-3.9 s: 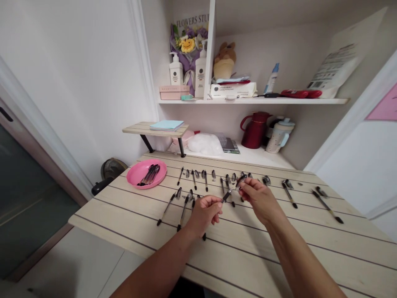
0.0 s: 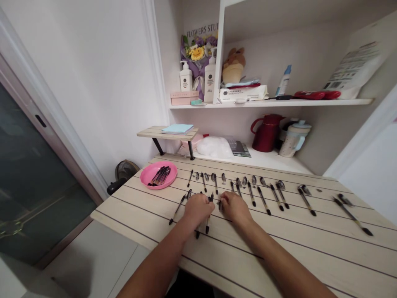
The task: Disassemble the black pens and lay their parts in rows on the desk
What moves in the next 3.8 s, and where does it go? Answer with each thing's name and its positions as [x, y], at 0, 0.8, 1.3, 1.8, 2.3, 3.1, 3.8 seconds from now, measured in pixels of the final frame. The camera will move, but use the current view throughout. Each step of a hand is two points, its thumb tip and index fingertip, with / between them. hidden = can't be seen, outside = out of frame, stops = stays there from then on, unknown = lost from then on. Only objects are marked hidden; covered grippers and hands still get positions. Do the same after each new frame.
black pen: [209, 215] [217, 210] [232, 205] stops
small metal pen tip: hidden [235, 189] [241, 191] [239, 198] stops
left hand: [211, 205]/[210, 210] [223, 201]/[224, 202] [233, 211]/[233, 208] stops
right hand: [223, 200]/[221, 202] [235, 191]/[234, 188] [244, 192]/[242, 190] [240, 196]/[238, 194] [237, 197]/[237, 200] [239, 196]/[239, 199] [240, 197]/[238, 197]

